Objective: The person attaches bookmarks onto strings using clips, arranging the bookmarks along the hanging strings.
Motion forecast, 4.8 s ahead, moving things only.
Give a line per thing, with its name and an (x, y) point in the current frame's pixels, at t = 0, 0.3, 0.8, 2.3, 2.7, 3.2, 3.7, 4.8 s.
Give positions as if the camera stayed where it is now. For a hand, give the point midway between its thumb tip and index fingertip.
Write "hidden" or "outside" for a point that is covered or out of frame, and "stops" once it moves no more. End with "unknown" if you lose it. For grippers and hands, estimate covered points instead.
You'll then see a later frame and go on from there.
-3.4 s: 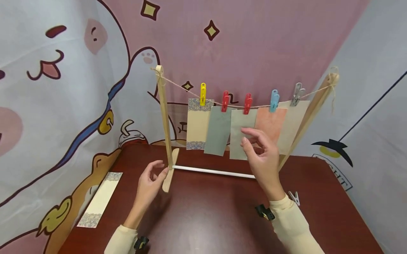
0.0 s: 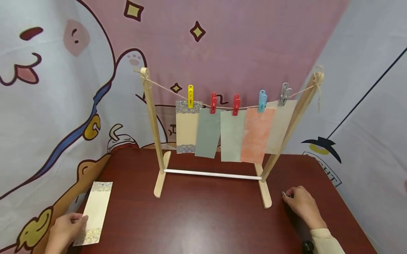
cream bookmark with patterned ends: (95, 212) (98, 204) (106, 185) (134, 157) (140, 150) (149, 145) (153, 141) (157, 131)
gray clothespin: (285, 194) (289, 196) (291, 197) (259, 175) (242, 166) (220, 149) (203, 134) (166, 95)
left hand: (87, 221) (94, 210) (104, 195) (132, 167) (138, 160) (146, 154) (150, 150) (156, 139)
right hand: (290, 197) (292, 197) (294, 202) (267, 172) (250, 161) (229, 145) (212, 130) (182, 86)

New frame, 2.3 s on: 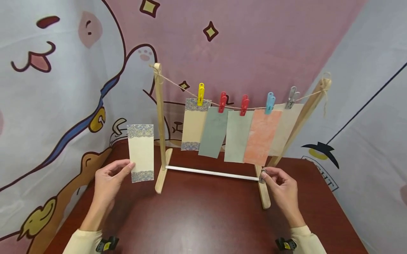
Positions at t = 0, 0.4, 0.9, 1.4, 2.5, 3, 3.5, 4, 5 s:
cream bookmark with patterned ends: (141, 152) (148, 145) (157, 141) (162, 137) (168, 127) (170, 124) (172, 124) (173, 123) hidden
gray clothespin: (262, 176) (247, 166) (228, 147) (214, 132) (188, 91) (182, 78) (175, 81) (173, 86) hidden
left hand: (136, 163) (143, 155) (151, 150) (156, 147) (162, 136) (163, 133) (166, 132) (168, 132) unknown
right hand: (268, 173) (254, 161) (235, 144) (220, 128) (195, 84) (187, 69) (180, 72) (177, 78) unknown

